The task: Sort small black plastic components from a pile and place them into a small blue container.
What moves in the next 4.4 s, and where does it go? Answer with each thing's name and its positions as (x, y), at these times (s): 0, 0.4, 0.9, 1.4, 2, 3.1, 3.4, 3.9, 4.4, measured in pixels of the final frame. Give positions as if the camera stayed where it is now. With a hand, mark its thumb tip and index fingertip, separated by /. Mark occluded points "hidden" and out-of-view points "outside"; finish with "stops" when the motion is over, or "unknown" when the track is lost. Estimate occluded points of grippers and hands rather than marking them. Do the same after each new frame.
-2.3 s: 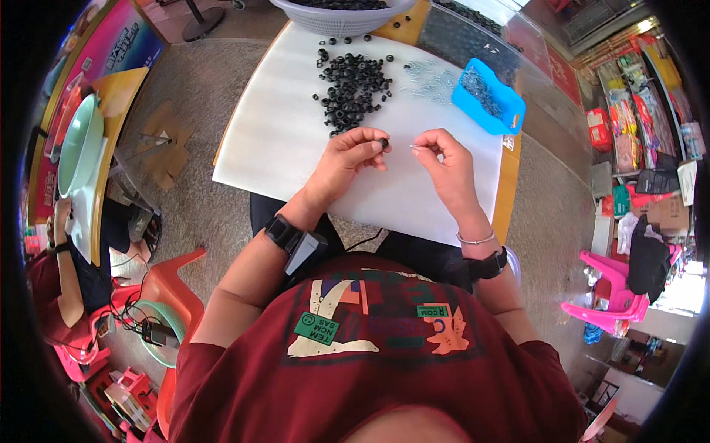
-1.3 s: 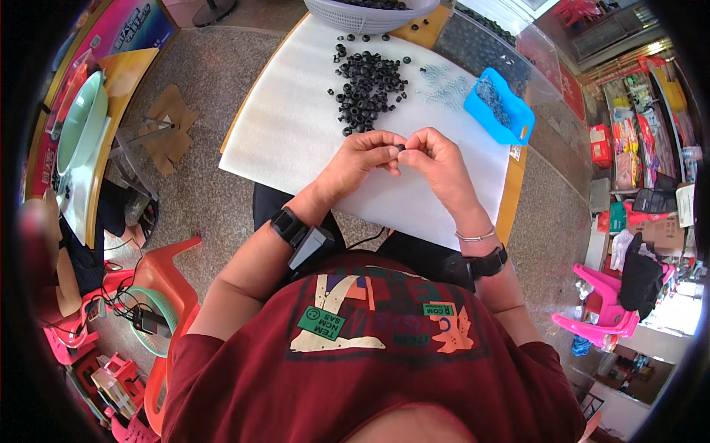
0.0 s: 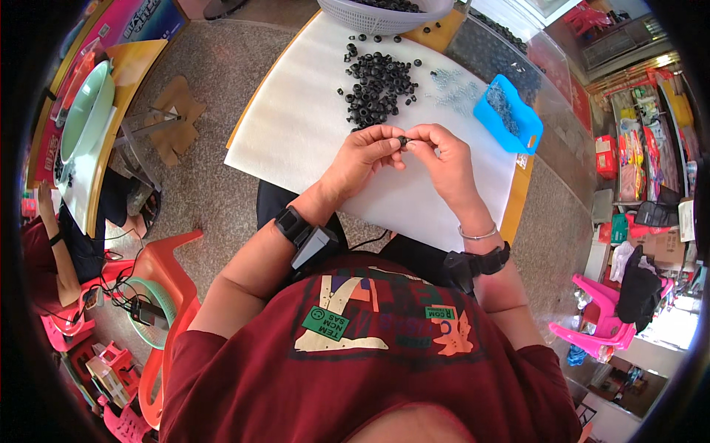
left hand: (396, 141)/(405, 137) (399, 144)/(408, 140) (401, 147)/(412, 146) (402, 146)/(415, 149) (402, 145)/(415, 148) (401, 147)/(411, 144) stops
right hand: (415, 143)/(411, 136) (414, 148)/(413, 142) (414, 154)/(412, 147) (410, 156)/(410, 148) (410, 155)/(410, 147) (419, 152)/(418, 147) (420, 153)/(418, 147) (415, 157)/(417, 149) (414, 159)/(415, 150)

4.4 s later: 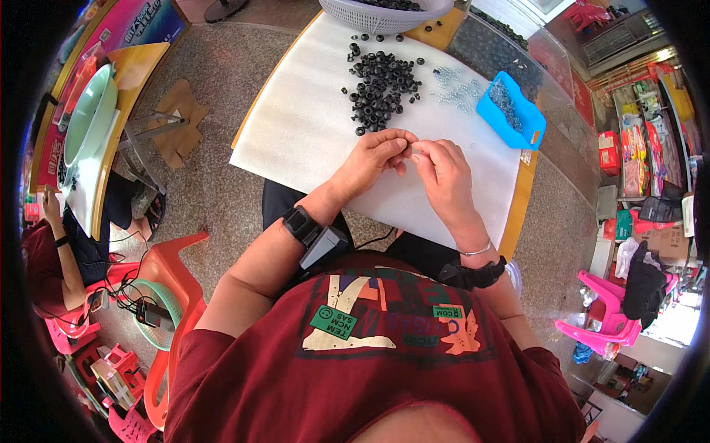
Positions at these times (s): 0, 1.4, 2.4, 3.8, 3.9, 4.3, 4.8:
black round plastic cap: hidden (401, 109) (403, 142) (409, 144) (410, 145) (412, 150) (406, 142)
left hand: (402, 141)/(415, 142) (417, 165)/(425, 165) (397, 142)/(406, 136) (403, 143)/(413, 140) (404, 144)/(413, 140) (407, 147)/(414, 145) (399, 138)/(409, 135)
right hand: (418, 157)/(419, 148) (409, 113)/(406, 103) (464, 148)/(467, 142) (423, 149)/(424, 145) (422, 150)/(422, 146) (423, 151)/(424, 150) (421, 150)/(415, 138)

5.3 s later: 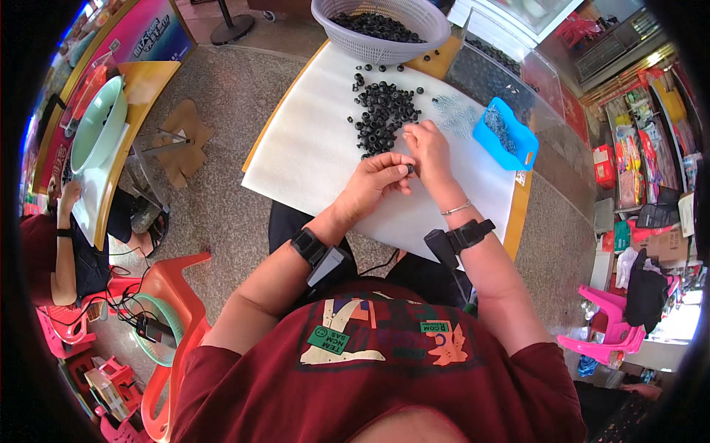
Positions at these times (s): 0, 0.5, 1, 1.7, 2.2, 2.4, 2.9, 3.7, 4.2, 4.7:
left hand: (403, 168)/(412, 163) (401, 162)/(410, 159) (405, 166)/(413, 164) (407, 167)/(417, 169) (409, 171)/(422, 175) (403, 164)/(417, 169) (408, 172)/(417, 159) (417, 188)/(423, 192) (410, 176)/(418, 181) (409, 174)/(418, 179)
right hand: (409, 135)/(408, 129) (417, 164)/(415, 158) (423, 170)/(419, 164) (419, 173)/(415, 166) (416, 181)/(414, 172) (416, 180)/(416, 171) (416, 183)/(415, 172) (425, 135)/(422, 125) (400, 146)/(398, 139) (407, 154)/(403, 142)

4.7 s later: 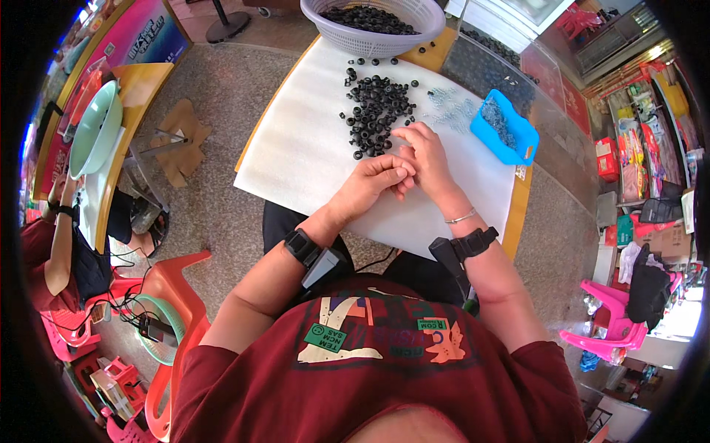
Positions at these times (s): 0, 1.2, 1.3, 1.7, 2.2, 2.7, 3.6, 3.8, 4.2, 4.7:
left hand: (403, 171)/(414, 175) (399, 167)/(409, 163) (399, 168)/(410, 163) (398, 169)/(406, 165) (397, 166)/(408, 161) (398, 168)/(409, 163) (396, 165)/(409, 161) (397, 165)/(408, 160) (396, 162)/(407, 158) (392, 162)/(403, 157)
right hand: (403, 149)/(398, 137) (414, 175)/(411, 164) (414, 175)/(411, 164) (414, 179)/(417, 177) (434, 128)/(449, 110) (428, 179)/(441, 157) (462, 161)/(465, 156) (426, 169)/(428, 163) (412, 177)/(411, 169) (398, 139)/(398, 135)

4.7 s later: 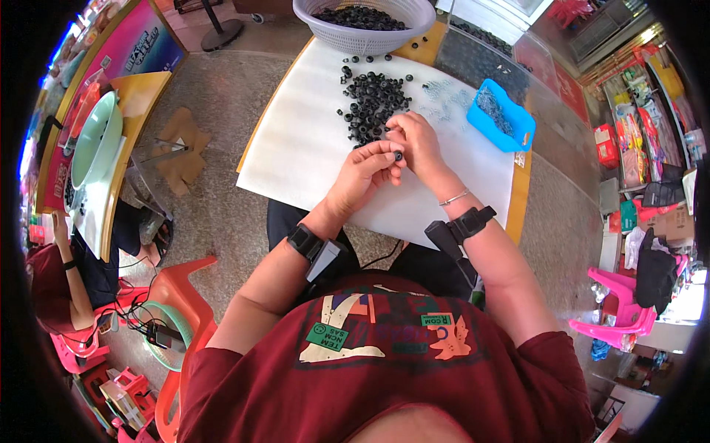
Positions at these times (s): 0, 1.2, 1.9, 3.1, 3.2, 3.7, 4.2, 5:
black round plastic cap: (397, 156) (402, 157) hidden (437, 121) hidden hidden hidden hidden
black round plastic cap: hidden hidden hidden hidden hidden hidden (405, 138) (414, 159)
left hand: (390, 155)/(401, 149) (397, 157)/(406, 152) (399, 159)/(412, 158) (402, 164)/(411, 150) (402, 166)/(413, 155) (422, 211)/(424, 207) (418, 183)/(422, 188) (404, 158)/(411, 153)
right hand: (395, 133)/(395, 129) (409, 158)/(413, 161) (410, 166)/(405, 157) (439, 129)/(438, 120) (472, 79)/(476, 73) (397, 142)/(387, 130) (407, 146)/(398, 135) (414, 165)/(414, 151)

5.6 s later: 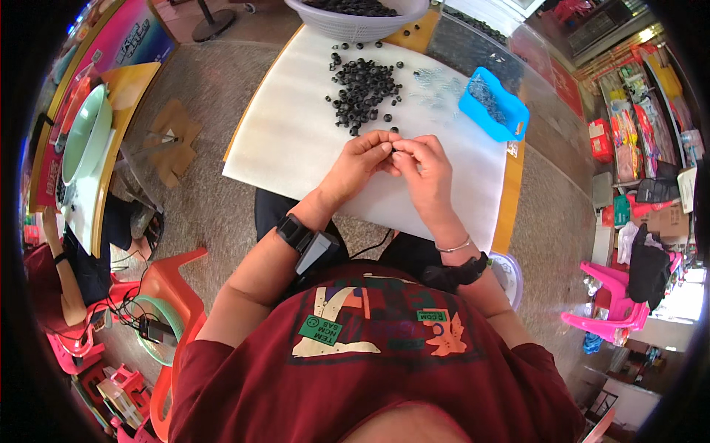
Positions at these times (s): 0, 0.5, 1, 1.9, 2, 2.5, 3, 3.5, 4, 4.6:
black round plastic cap: (393, 148) (392, 147) (383, 139) (381, 135) (382, 136) (389, 145) (388, 143) (386, 138) (390, 141) (392, 147)
small black plastic plunger: hidden hidden hidden hidden hidden (398, 99) (393, 97) (401, 129) hidden hidden
left hand: (387, 143)/(399, 140) (386, 144)/(395, 140) (375, 133)/(388, 132) (373, 131)/(386, 125) (374, 132)/(388, 126) (382, 141)/(395, 139) (382, 141)/(395, 136) (379, 137)/(390, 132) (383, 141)/(395, 137) (387, 144)/(398, 142)
right hand: (401, 155)/(400, 147) (450, 132)/(450, 128) (428, 132)/(430, 129) (409, 133)/(409, 126) (405, 132)/(406, 123) (405, 102)/(404, 99) (399, 101)/(397, 92) (404, 132)/(399, 125) (401, 146)/(395, 135) (398, 152)/(400, 146)

